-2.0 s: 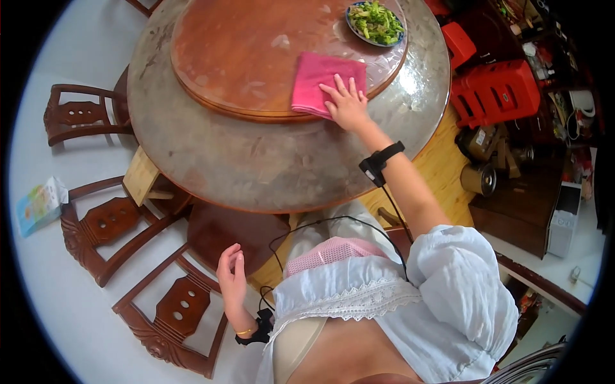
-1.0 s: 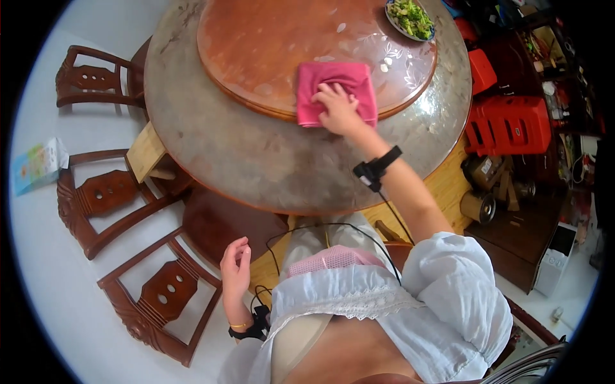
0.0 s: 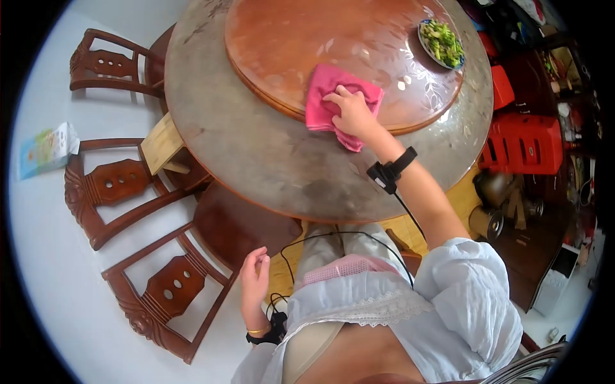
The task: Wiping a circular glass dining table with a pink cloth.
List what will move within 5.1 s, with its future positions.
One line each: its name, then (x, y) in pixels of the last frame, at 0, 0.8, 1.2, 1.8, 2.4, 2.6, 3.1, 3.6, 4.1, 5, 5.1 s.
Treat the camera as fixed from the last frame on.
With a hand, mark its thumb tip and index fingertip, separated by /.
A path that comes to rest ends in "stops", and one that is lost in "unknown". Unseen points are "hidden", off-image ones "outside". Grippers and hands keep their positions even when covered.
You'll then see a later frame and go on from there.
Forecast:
pink cloth: (342, 104) (270, 81) (338, 122) (380, 172) (446, 135) (464, 114) (473, 70) (472, 65) (446, 35) (439, 84) (445, 70)
left hand: (265, 258)/(264, 251) (255, 277)/(253, 271) (255, 266)/(253, 258) (275, 254)/(272, 245) (393, 248)/(387, 240) (419, 250)/(411, 244) (472, 186)/(465, 183) (506, 161)/(500, 160) (508, 131)/(502, 132) (521, 108)/(517, 112) (520, 106)/(517, 111)
right hand: (339, 117)/(325, 101) (258, 87)/(257, 79) (330, 126)/(328, 116) (379, 193)/(372, 177) (453, 147)/(447, 142) (469, 122)/(465, 114) (474, 74)/(469, 67) (473, 60)/(469, 57) (452, 37)/(446, 36) (449, 90)/(436, 90) (451, 73)/(441, 74)

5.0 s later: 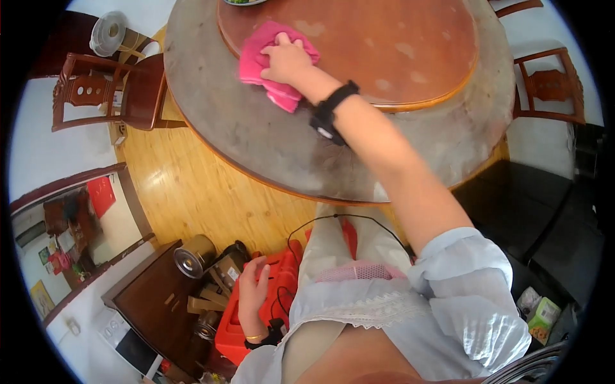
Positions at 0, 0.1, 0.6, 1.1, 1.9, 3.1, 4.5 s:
pink cloth: (276, 62) (298, 74) (442, 58) (314, 51) (363, 57) (326, 32) (391, 80)
round wooden turntable: (348, 35) (348, 33) (341, 28) (344, 19) (346, 20) (345, 31) (344, 32)
left hand: (267, 267)/(263, 260) (270, 266)/(265, 259) (318, 264)/(312, 255) (333, 275)/(328, 267) (327, 264)/(322, 258) (313, 262)/(309, 256) (335, 254)/(329, 246)
right hand: (267, 75)/(266, 54) (296, 85)/(289, 64) (439, 58)/(439, 46) (308, 69)/(296, 51) (366, 79)/(353, 60) (338, 47)/(322, 29) (406, 97)/(391, 79)

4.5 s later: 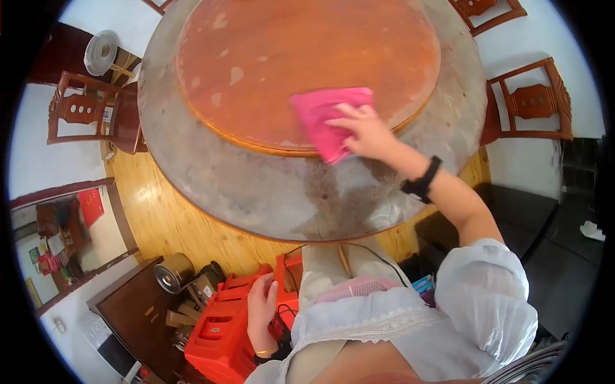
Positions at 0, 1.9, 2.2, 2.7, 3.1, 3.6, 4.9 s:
pink cloth: (332, 120) outside outside (343, 89) (385, 69) (407, 53) (404, 63)
round wooden turntable: (307, 63) (310, 69) (309, 67) (330, 66) (325, 67) (342, 67) (363, 50)
left hand: (275, 284)/(271, 276) (373, 287)/(367, 284) (378, 287)/(372, 286) (367, 302)/(361, 298) (371, 306)/(365, 302) (383, 287)/(376, 285) (478, 245)/(471, 247)
right hand: (347, 136)/(331, 119) outside (362, 1)/outside (362, 94)/(342, 87) (385, 83)/(373, 65) (419, 60)/(402, 51) (416, 61)/(401, 62)

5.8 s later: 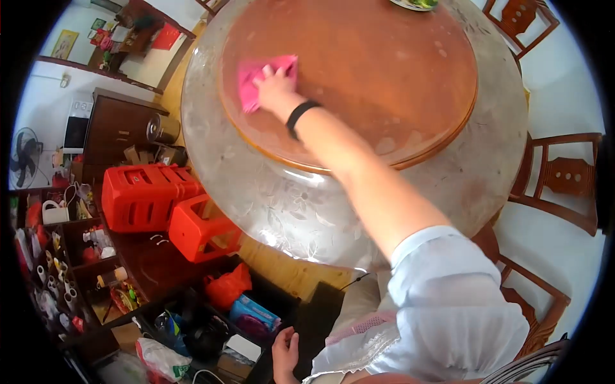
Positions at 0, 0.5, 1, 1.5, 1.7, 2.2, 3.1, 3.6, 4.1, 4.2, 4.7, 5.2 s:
pink cloth: (266, 82) (421, 58) (342, 127) (397, 50) (320, 88) (451, 82) (363, 15) (303, 118) (373, 115) (338, 141) (462, 95) (459, 107)
round wooden turntable: (348, 73) (349, 72) (347, 82) (348, 79) (355, 78) (353, 84) (351, 86) (339, 86) (347, 86) (349, 84) (353, 79) (354, 81)
left hand: (296, 334)/(291, 328) (299, 330)/(296, 325) (293, 324)/(289, 318) (290, 327)/(287, 322) (290, 318)/(287, 313) (289, 320)/(287, 314) (302, 330)/(300, 327) (302, 329)/(298, 325) (294, 330)/(291, 325) (293, 328)/(290, 322) (288, 321)/(284, 315) (288, 314)/(285, 309)
right hand: (263, 97)/(259, 81) (401, 63)/(409, 49) (359, 139)/(342, 124) (372, 60)/(386, 43) (322, 109)/(308, 95) (450, 97)/(441, 79) (347, 16)/(348, 7) (328, 123)/(305, 118) (371, 133)/(364, 116) (342, 160)/(330, 144) (462, 100)/(465, 86) (455, 113)/(465, 97)

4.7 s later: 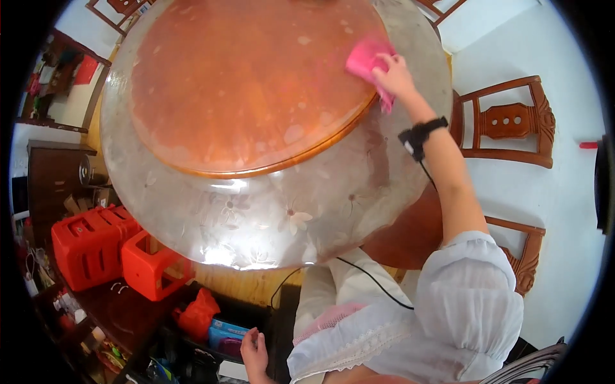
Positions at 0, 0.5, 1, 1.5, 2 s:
pink cloth: (373, 67) (372, 79) (379, 53) (382, 71) (287, 155)
round wooden turntable: (258, 77) (258, 79) (259, 81) (257, 83) (237, 80)
left hand: (260, 335)/(255, 331) (258, 328)/(253, 324) (251, 330)/(246, 325) (245, 323)/(239, 318) (197, 309)/(194, 303)
right hand: (374, 72)/(375, 58) (368, 86)/(376, 69) (377, 45)/(380, 32) (379, 68)/(390, 53) (267, 153)/(315, 143)

